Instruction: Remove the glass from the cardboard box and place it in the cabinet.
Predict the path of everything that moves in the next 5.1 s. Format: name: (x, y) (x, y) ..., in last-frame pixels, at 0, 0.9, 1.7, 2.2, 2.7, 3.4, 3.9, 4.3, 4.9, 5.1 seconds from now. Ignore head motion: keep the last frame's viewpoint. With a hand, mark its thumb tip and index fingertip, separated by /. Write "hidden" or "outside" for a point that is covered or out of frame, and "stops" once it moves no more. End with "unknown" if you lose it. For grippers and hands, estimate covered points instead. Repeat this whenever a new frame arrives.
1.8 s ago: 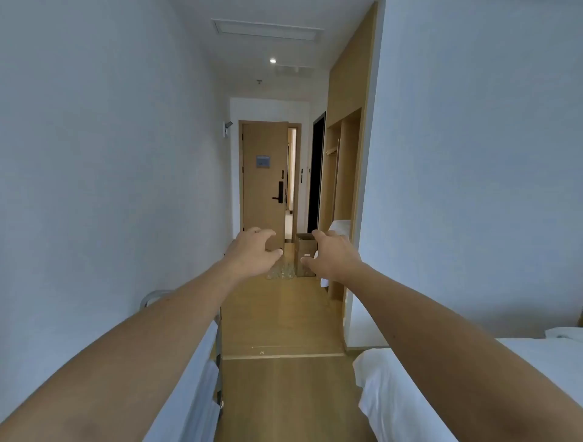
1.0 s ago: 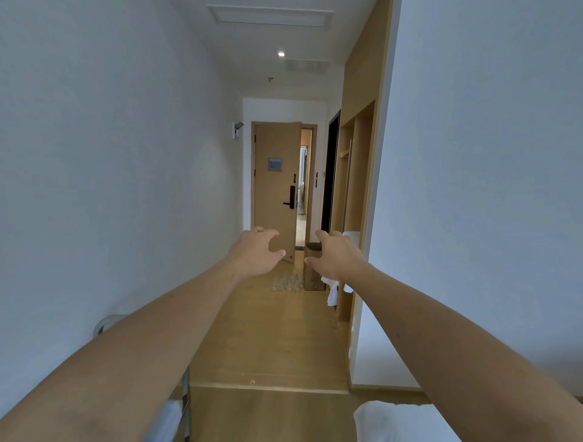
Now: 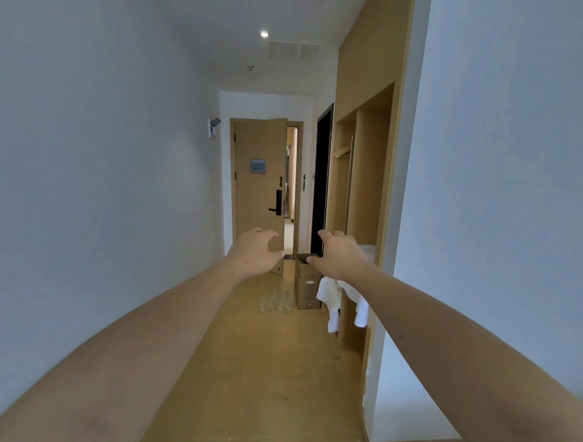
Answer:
left hand: (282, 251)/(276, 232) (286, 226)/(279, 216) (285, 221)/(282, 215) (279, 211)/(278, 206) (288, 206)/(287, 202) (289, 204)/(288, 200) (292, 202)/(293, 199) (308, 212)/(310, 209) (327, 229)/(331, 228) (329, 232)/(334, 232)
right hand: (309, 256)/(319, 235) (301, 231)/(307, 221) (294, 224)/(300, 218) (287, 218)/(292, 213) (294, 211)/(297, 206) (291, 208)/(295, 204) (296, 208)/(302, 205) (312, 217)/(319, 215) (331, 231)/(337, 232) (334, 235)/(342, 237)

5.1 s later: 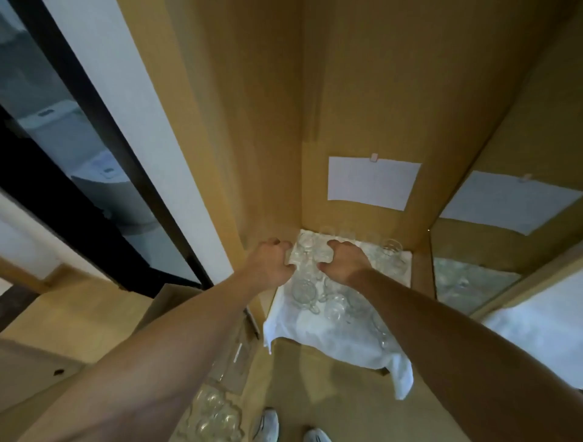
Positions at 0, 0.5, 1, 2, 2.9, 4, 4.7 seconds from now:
clear glass mug with handle: hidden hidden (306, 298) (306, 298) (301, 289) (298, 187) (379, 186)
clear glass tumbler: hidden hidden (334, 305) (334, 305) (337, 301) (366, 203) (569, 231)
left hand: (294, 264)/(290, 244) (302, 285)/(303, 264) (309, 302)/(307, 281) (309, 307)/(296, 278) (305, 301)/(296, 276) (318, 186)/(275, 138) (442, 133)/(379, 99)
right hand: (316, 261)/(330, 242) (325, 292)/(345, 278) (328, 305)/(344, 295) (327, 314)/(339, 293) (331, 311)/(342, 291) (348, 190)/(397, 175) (565, 139)/outside

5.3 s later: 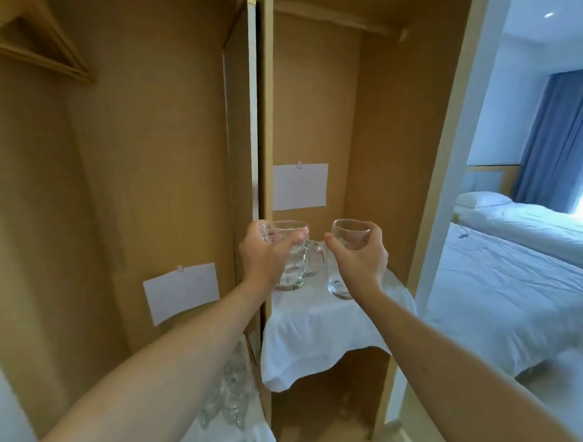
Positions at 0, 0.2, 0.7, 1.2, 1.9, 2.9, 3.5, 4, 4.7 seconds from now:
clear glass mug with handle: (287, 255) (325, 260) (356, 259) (345, 241) (320, 240) (291, 254) (285, 255) (269, 245) (265, 246)
clear glass tumbler: (348, 257) (395, 262) (429, 268) (397, 239) (354, 236) (325, 243) (324, 245) (324, 244) (319, 243)
left hand: (306, 230)/(280, 226) (346, 235)/(309, 226) (379, 236)/(337, 228) (362, 225)/(331, 221) (333, 227)/(308, 229) (305, 252)/(278, 250) (300, 260)/(273, 255) (279, 245)/(261, 237) (273, 239)/(258, 237)
right hand: (327, 233)/(349, 220) (368, 236)/(397, 222) (400, 241)/(429, 229) (379, 222)/(396, 219) (341, 226)/(353, 224) (312, 244)/(325, 236) (313, 255)/(325, 248) (315, 253)/(324, 250) (312, 264)/(320, 250)

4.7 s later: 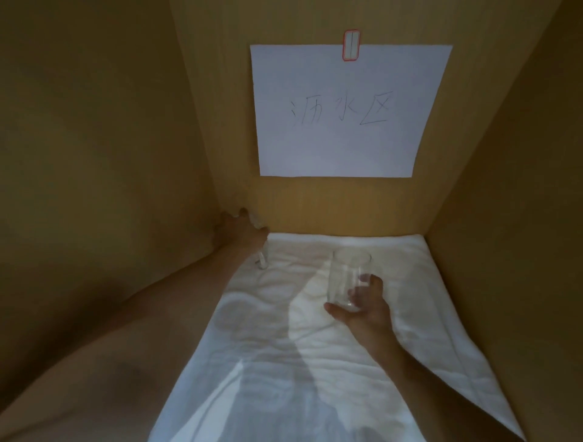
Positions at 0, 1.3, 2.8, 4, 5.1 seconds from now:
clear glass tumbler: (349, 278) (286, 216) (280, 224) (280, 224) hidden
left hand: (267, 227)/(245, 212) (269, 233)/(248, 209) (313, 324)/(287, 267) outside outside
right hand: (322, 310)/(353, 280) (289, 241)/(272, 207) (345, 366)/(367, 295) outside outside

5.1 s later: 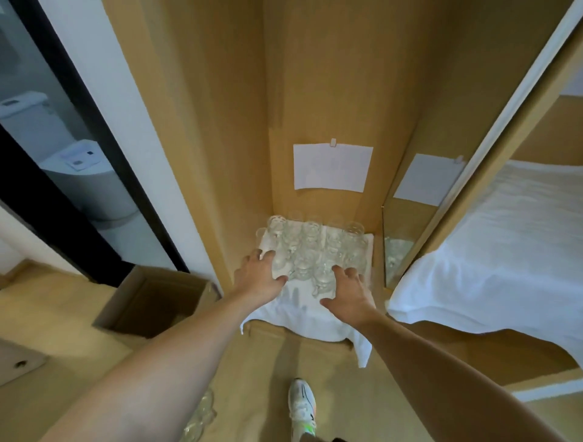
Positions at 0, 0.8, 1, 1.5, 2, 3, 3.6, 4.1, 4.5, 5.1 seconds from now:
dimpled glass mug: (302, 267) (302, 267) (302, 267) (302, 267) (301, 273) (282, 211) (268, 161) (301, 173) (443, 215) outside
glass mug with red sticker: (324, 278) (324, 278) (324, 278) (324, 278) (324, 283) (320, 220) (334, 178) (385, 203) (552, 262) outside
left hand: (287, 274)/(273, 250) (300, 271)/(287, 259) (300, 275)/(286, 264) (297, 277)/(292, 273) (296, 278)/(292, 283) (287, 206)/(279, 211) (266, 166)/(254, 169) (295, 194)/(278, 198) (486, 254)/(452, 262) outside
right hand: (321, 298)/(334, 266) (311, 291)/(324, 283) (308, 291)/(320, 290) (307, 289)/(309, 291) (310, 294)/(314, 301) (313, 221)/(317, 230) (326, 184)/(332, 195) (383, 216)/(386, 240) outside outside

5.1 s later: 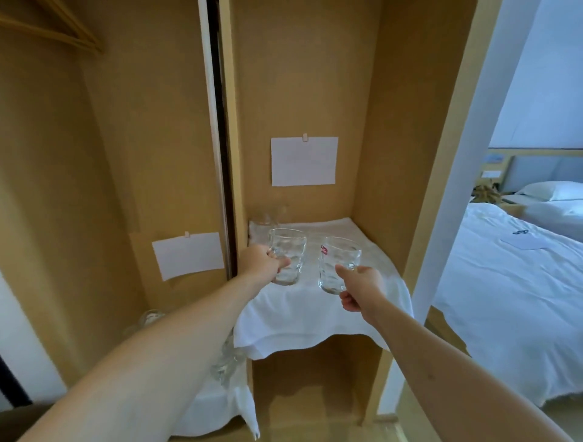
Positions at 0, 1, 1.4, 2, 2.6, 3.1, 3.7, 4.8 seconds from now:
dimpled glass mug: (286, 256) (295, 224) (301, 220) (302, 232) (302, 232) (299, 240) (299, 234) (300, 233)
glass mug with red sticker: (338, 264) (334, 230) (335, 224) (331, 232) (325, 231) (326, 237) (330, 231) (331, 234)
left hand: (287, 261)/(275, 262) (299, 222)/(292, 226) (307, 218)/(302, 220) (307, 232)/(303, 237) (295, 219)/(300, 241) (290, 240)/(290, 235) (303, 239)/(297, 230) (310, 234)/(303, 216)
right hand: (339, 266)/(344, 274) (333, 226)/(338, 232) (337, 220)/(339, 227) (333, 234)/(337, 240) (322, 237)/(325, 245) (331, 243)/(330, 233) (330, 232)/(331, 225) (332, 233)/(323, 215)

